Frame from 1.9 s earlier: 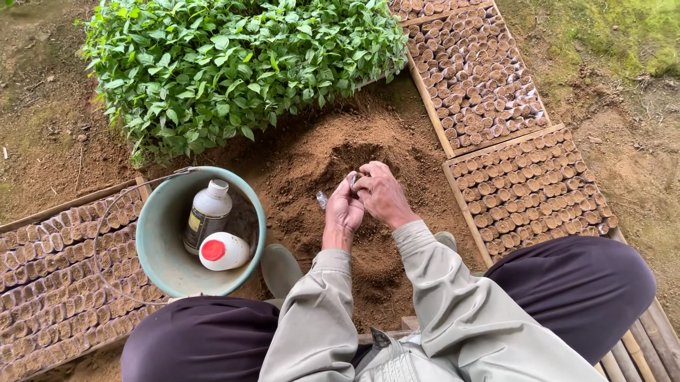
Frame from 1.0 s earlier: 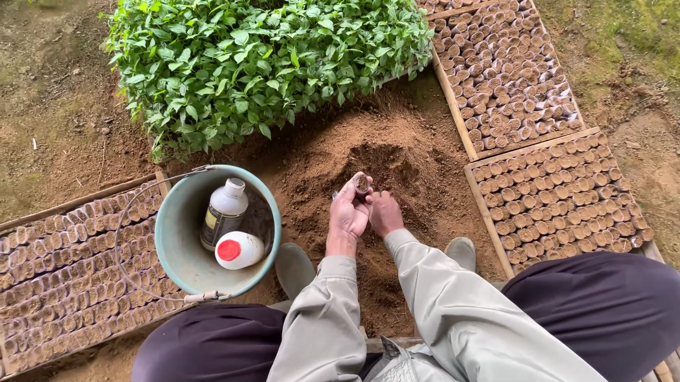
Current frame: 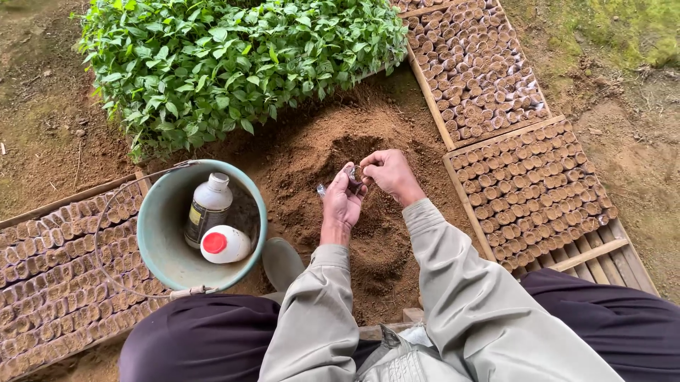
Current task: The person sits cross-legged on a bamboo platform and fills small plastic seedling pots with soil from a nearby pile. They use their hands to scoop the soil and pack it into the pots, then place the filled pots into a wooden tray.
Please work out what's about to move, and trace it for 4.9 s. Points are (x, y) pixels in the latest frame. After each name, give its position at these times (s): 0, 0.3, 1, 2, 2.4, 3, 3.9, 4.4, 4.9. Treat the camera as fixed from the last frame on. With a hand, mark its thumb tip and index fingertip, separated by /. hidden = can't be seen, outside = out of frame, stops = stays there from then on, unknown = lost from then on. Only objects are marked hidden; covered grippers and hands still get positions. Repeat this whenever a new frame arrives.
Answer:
right hand: (366, 171)/(359, 164) (372, 171)/(360, 166) (363, 175)/(366, 167) (357, 182)/(359, 180) (369, 172)/(368, 171) (356, 199)/(358, 192) (364, 167)/(357, 162) (364, 165)/(354, 162) (370, 193)/(365, 189)

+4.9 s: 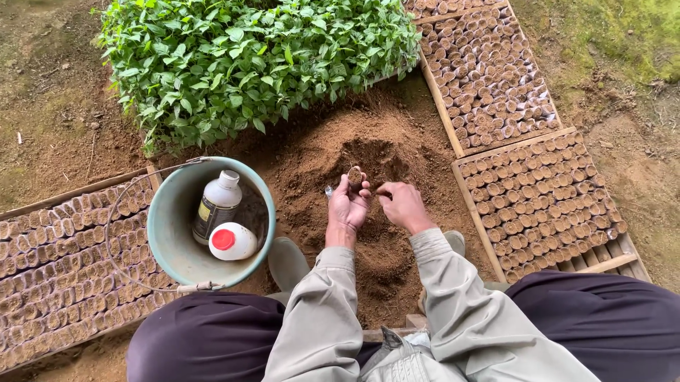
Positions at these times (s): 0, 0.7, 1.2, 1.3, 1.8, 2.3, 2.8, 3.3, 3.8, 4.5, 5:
small soil-filled plastic seedling pot: (355, 177) (363, 176) (352, 180) (348, 181) (348, 177) (355, 174) (366, 175) (375, 175) stops
left hand: (345, 176)/(356, 170) (355, 172)/(363, 163) (340, 176)/(349, 168) (336, 179)/(347, 170) (337, 174)/(344, 168) (343, 171)/(349, 165) (355, 171)/(360, 164) (363, 170)/(370, 164) (364, 170)/(370, 161) (365, 168)/(368, 157) (360, 168)/(366, 159)
right hand: (380, 195)/(375, 191) (364, 169)/(364, 166) (371, 175)/(373, 171) (367, 185)/(372, 180) (354, 197)/(360, 192) (375, 170)/(374, 164) (377, 170)/(366, 166) (382, 168)/(382, 160) (374, 163)/(372, 161) (382, 160)/(376, 153) (381, 169)/(378, 168)

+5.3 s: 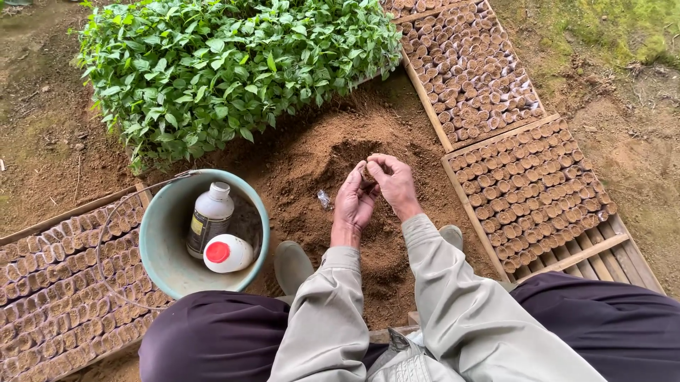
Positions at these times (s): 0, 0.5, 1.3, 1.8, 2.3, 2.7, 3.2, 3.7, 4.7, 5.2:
small soil-filled plastic seedling pot: (367, 175) (368, 173) (366, 176) (376, 171) (382, 169) (391, 170) (429, 188) (477, 212) (580, 221) (627, 221)
left hand: (357, 171)/(363, 162) (358, 171)/(361, 160) (360, 172)/(362, 163) (367, 166)/(372, 155) (374, 161)/(380, 155) (381, 165)/(389, 161) (413, 167)/(437, 179) (472, 186)/(490, 207) (484, 258)/(464, 222) (471, 259)/(457, 225)
right hand: (366, 163)/(366, 160) (377, 156)/(375, 154) (369, 163)/(367, 157) (374, 164)/(372, 158) (379, 166)/(377, 160) (388, 167)/(387, 159) (437, 185)/(439, 177) (475, 210)/(477, 203) (579, 224)/(581, 220) (625, 224)/(624, 221)

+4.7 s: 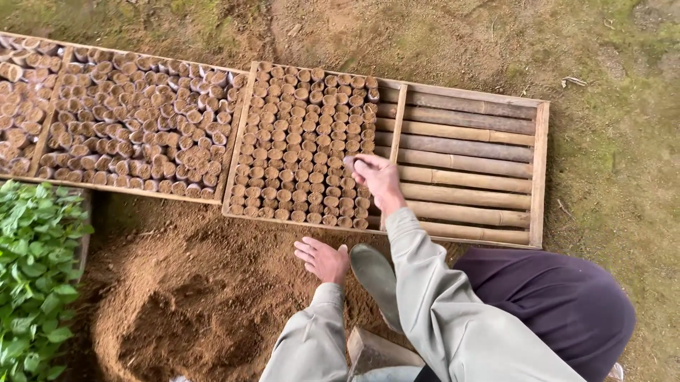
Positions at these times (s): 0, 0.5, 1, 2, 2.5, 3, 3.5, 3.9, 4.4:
small soil-filled plastic seedling pot: (352, 163) (387, 101) (383, 98) (374, 96) (372, 95) (373, 96) (365, 101) stops
left hand: (346, 247)/(304, 240) (347, 242)/(309, 237) (351, 243)/(310, 237) (354, 247)/(310, 237) (353, 245)/(310, 238) (353, 246)/(310, 239) (350, 244)/(310, 238) (306, 265)/(293, 259) (225, 349)/(243, 353)
right hand: (355, 162)/(355, 155) (390, 102)/(388, 98) (381, 98)/(379, 96) (370, 98)/(377, 98) (370, 99)/(376, 97) (370, 99)/(377, 98) (388, 109)/(392, 107) (320, 241)/(318, 236) (268, 323)/(266, 318)

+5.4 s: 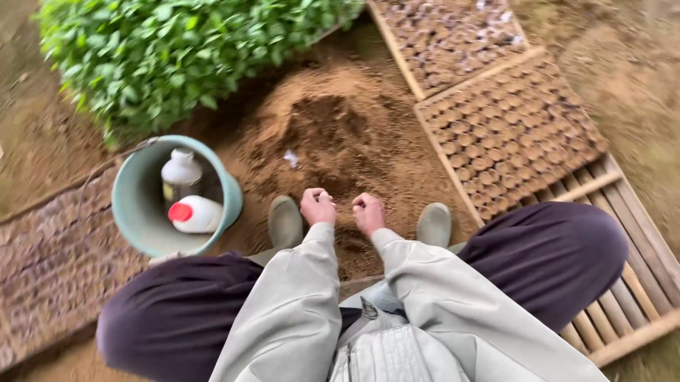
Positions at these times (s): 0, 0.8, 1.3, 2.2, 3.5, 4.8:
small clear plastic seedling bag: (291, 159) (298, 160) (303, 150) (327, 162) (328, 159) (335, 169)
left hand: (324, 193)/(325, 191) (290, 194)/(293, 196) (294, 189)/(294, 187) (322, 164)/(320, 163) (315, 164)/(324, 168) (325, 170)/(321, 166)
right hand: (356, 207)/(352, 205) (293, 163)/(295, 159) (295, 143)/(295, 140) (327, 154)/(328, 153) (320, 159)/(330, 163) (328, 174)/(331, 163)

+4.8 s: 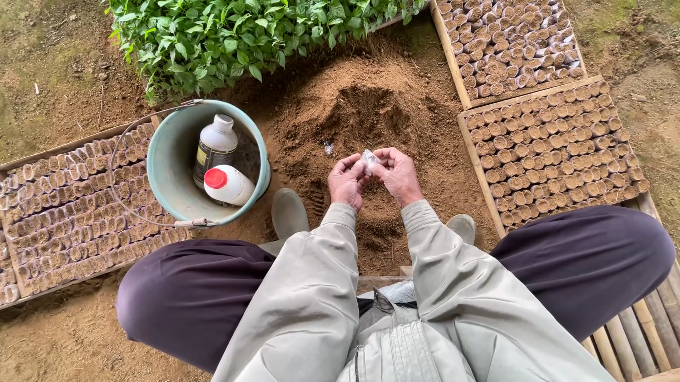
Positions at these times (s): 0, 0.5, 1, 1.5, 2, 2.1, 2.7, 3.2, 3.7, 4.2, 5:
small clear plastic seedling bag: (370, 161) (370, 164) (370, 164) (375, 158) (373, 159) (373, 159) (339, 170) (335, 160) (353, 159) (365, 169) (358, 166)
left hand: (363, 160)/(358, 155) (363, 163)/(357, 158) (356, 165)/(349, 161) (380, 168)/(367, 153) (370, 164)/(370, 165) (369, 164)/(368, 164) (332, 172)/(330, 169) (327, 164)/(325, 163) (345, 163)/(343, 161) (365, 169)/(364, 169) (358, 162)/(356, 162)
right hand: (367, 164)/(372, 154) (373, 163)/(376, 153) (377, 161)/(376, 157) (385, 156)/(385, 156) (376, 159)/(377, 158) (376, 161)/(376, 160) (359, 159)/(362, 157) (363, 170)/(362, 168) (355, 167)/(354, 163) (365, 168)/(374, 165) (364, 164)/(360, 160)

